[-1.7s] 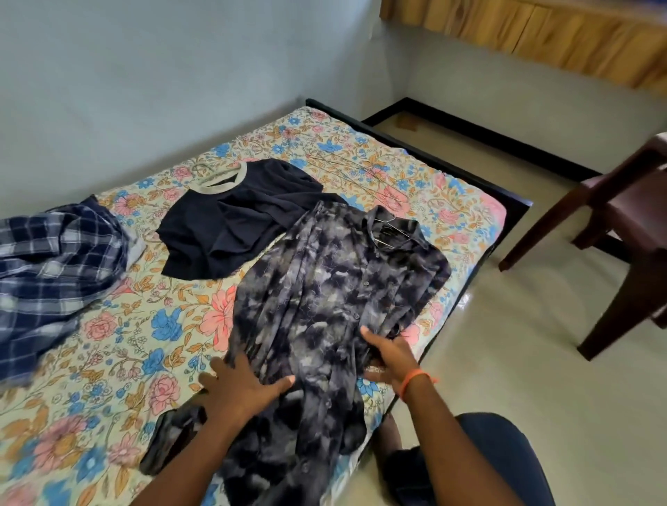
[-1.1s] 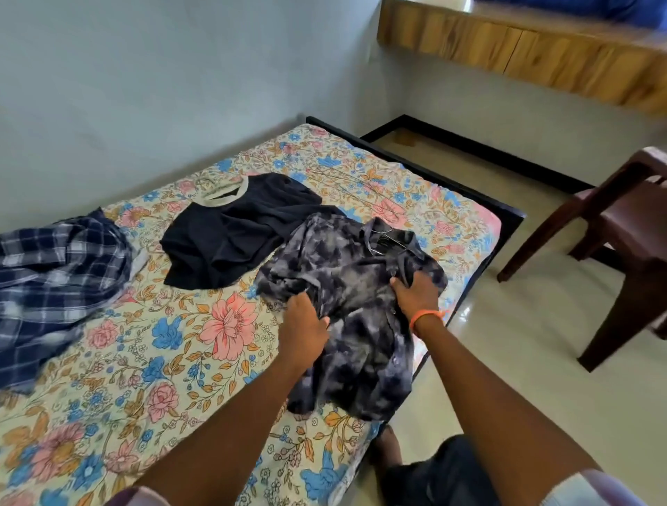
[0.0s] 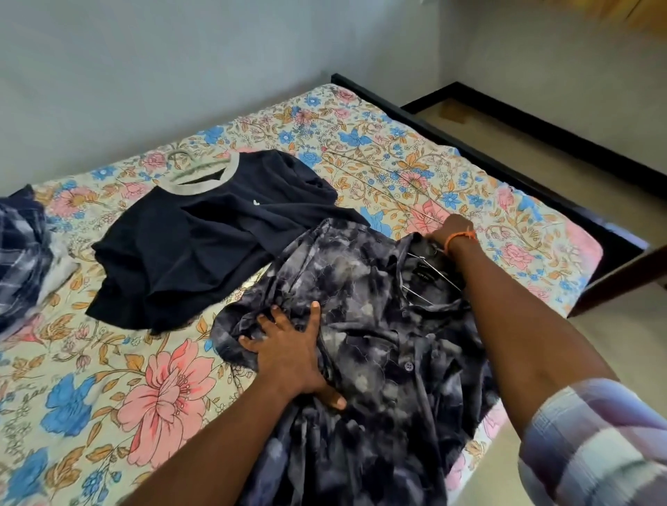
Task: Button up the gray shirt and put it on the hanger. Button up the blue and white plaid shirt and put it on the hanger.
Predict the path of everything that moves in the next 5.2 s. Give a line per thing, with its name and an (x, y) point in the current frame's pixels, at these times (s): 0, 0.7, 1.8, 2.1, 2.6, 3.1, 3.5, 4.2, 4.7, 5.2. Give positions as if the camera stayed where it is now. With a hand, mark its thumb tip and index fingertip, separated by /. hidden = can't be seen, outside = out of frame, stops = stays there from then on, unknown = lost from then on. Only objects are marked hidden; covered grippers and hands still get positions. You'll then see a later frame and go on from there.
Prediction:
gray mottled shirt: (370, 360) (342, 429) (418, 332) (383, 303) stops
metal wire hanger: (391, 190) (285, 263) (210, 470) (211, 475) stops
blue and white plaid shirt: (21, 256) (21, 256) (21, 256) (21, 256) (21, 256) (15, 277) (113, 371) (154, 474) (177, 474) (170, 446)
white patterned garment: (58, 266) (58, 266) (58, 266) (58, 266) (58, 266) (58, 266) (58, 266) (58, 266) outside outside
left hand: (344, 399)/(314, 299) (244, 383)/(224, 365) outside outside outside outside outside outside outside outside
right hand: (427, 238)/(440, 242) (370, 285)/(355, 298) (318, 413)/(346, 368) outside/(256, 450) outside/(84, 467) outside/(32, 447) outside/(4, 468) outside outside outside

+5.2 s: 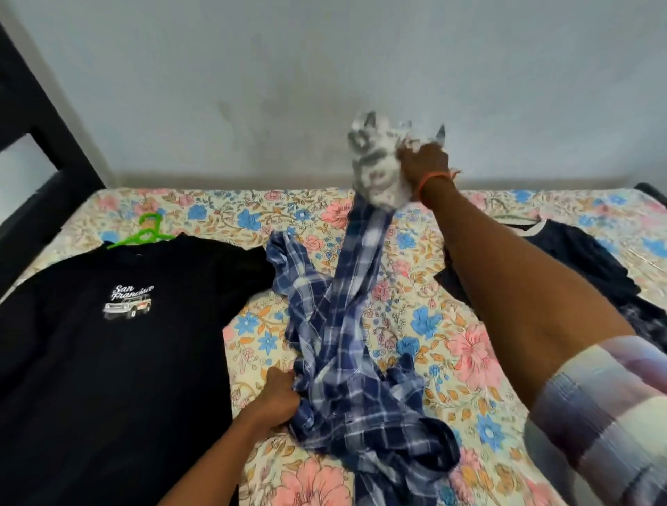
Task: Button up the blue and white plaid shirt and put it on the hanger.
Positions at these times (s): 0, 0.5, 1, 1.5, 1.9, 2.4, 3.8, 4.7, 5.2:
blue and white plaid shirt: (354, 386) (354, 392) (352, 393) (333, 422) (340, 460) (350, 413) (377, 439) (434, 395) (411, 344)
white patterned garment: (384, 162) (419, 246) (393, 176) (398, 200) stops
left hand: (297, 402)/(284, 397) (278, 414)/(282, 396) (285, 420)/(287, 396) (304, 364)/(310, 344) (331, 354)/(344, 333) (295, 247)/(327, 229) (449, 280)/(449, 260) (365, 277)/(378, 255) (272, 232)/(277, 230)
right hand: (398, 146)/(414, 155) (427, 180)/(429, 185) (395, 191)/(393, 203) (336, 448)/(337, 379) (336, 342)/(337, 307) (414, 358)/(382, 286) (427, 313)/(479, 273) outside/(641, 155) outside

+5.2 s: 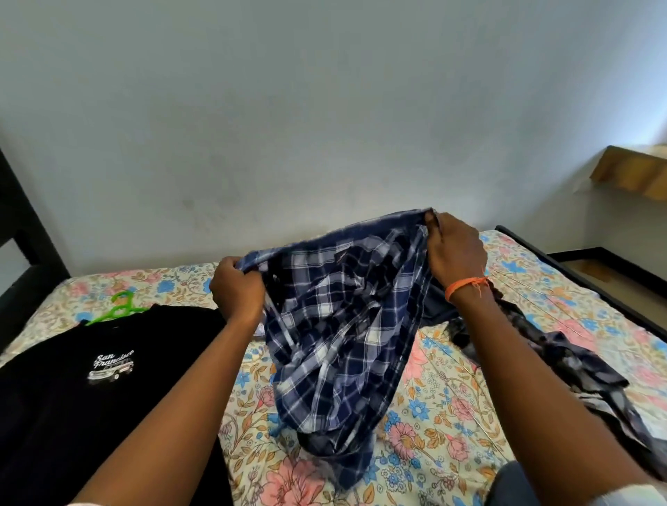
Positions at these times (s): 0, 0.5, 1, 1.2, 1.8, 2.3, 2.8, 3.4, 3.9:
blue and white plaid shirt: (339, 329) (342, 312) (335, 388) (332, 390) (333, 390) (366, 380) (338, 378) (328, 381) (332, 383)
left hand: (248, 274)/(251, 273) (343, 202)/(347, 194) (323, 434)/(306, 418) (317, 443)/(293, 416) (330, 411)/(306, 410) (351, 318)/(353, 319) (328, 440)/(308, 425) (274, 458)/(282, 445) (310, 433)/(304, 443)
right hand: (432, 213)/(433, 233) (388, 151)/(378, 176) (407, 398)/(426, 395) (425, 394)/(433, 400) (423, 407)/(425, 414) (416, 398)/(422, 400) (402, 417)/(404, 413) (399, 431)/(404, 433) (416, 432)/(410, 436)

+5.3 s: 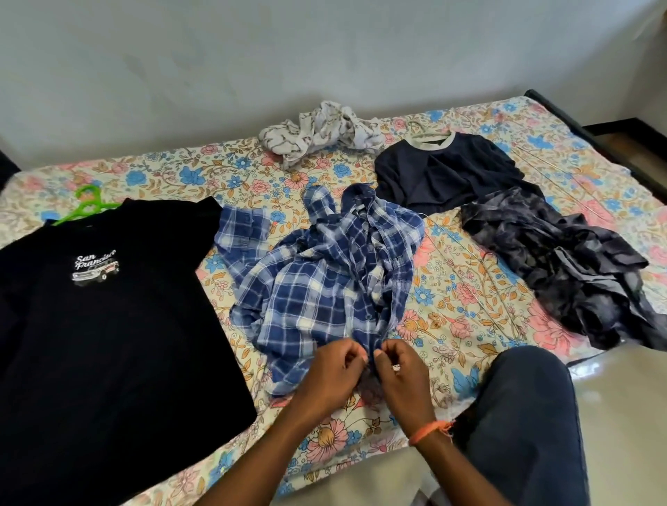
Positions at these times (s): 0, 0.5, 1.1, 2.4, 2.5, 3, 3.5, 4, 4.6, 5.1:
left hand: (363, 353)/(366, 361) (358, 343)/(362, 352) (356, 345)/(363, 353) (350, 346)/(354, 361) (349, 347)/(354, 359) (347, 383)/(354, 371) (348, 329)/(352, 335) (365, 324)/(369, 335) (364, 332)/(370, 337) (364, 332)/(369, 339)
right hand: (379, 352)/(377, 359) (370, 348)/(369, 362) (366, 357)/(367, 356) (358, 357)/(359, 357) (359, 356)/(360, 357) (382, 333)/(398, 331) (380, 327)/(380, 329) (383, 332)/(384, 336) (374, 344)/(372, 343) (371, 344)/(369, 342)

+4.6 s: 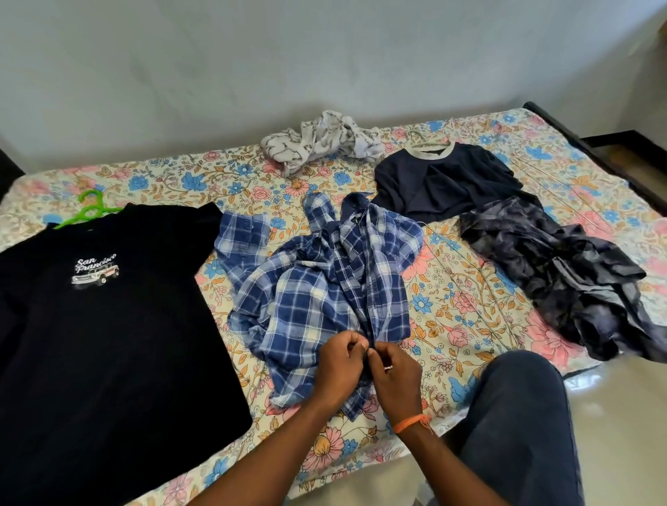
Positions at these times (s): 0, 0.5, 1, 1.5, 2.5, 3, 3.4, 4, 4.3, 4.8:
left hand: (362, 339)/(367, 345) (361, 339)/(366, 346) (357, 337)/(355, 339) (361, 341)/(366, 349) (361, 337)/(365, 344) (361, 340)/(367, 349) (366, 340)/(363, 354) (357, 343)/(357, 353) (369, 349)/(367, 357) (343, 327)/(348, 321)
right hand: (372, 351)/(369, 351) (368, 352)/(366, 350) (386, 345)/(385, 350) (375, 346)/(372, 349) (373, 352)/(369, 347) (371, 353)/(370, 351) (367, 351)/(367, 356) (366, 355)/(364, 358) (375, 323)/(381, 328) (384, 320)/(380, 320)

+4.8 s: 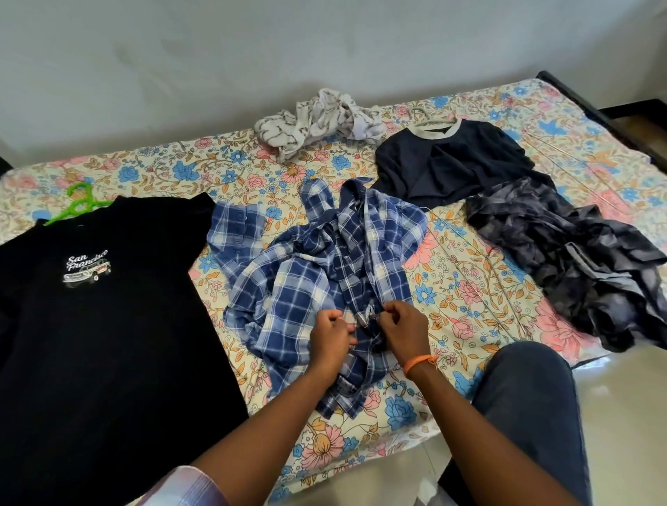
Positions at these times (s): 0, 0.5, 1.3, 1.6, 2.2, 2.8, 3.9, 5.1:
left hand: (342, 322)/(347, 316) (359, 313)/(363, 309) (372, 304)/(375, 309) (372, 308)/(377, 314) (368, 310)/(374, 316) (362, 308)/(364, 320) (368, 324)/(376, 321) (370, 299)/(373, 299)
right hand: (385, 315)/(380, 314) (378, 312)/(375, 314) (387, 306)/(387, 312) (385, 314)/(387, 316) (377, 321)/(378, 319) (366, 314)/(370, 318) (387, 317)/(384, 313) (391, 293)/(391, 298)

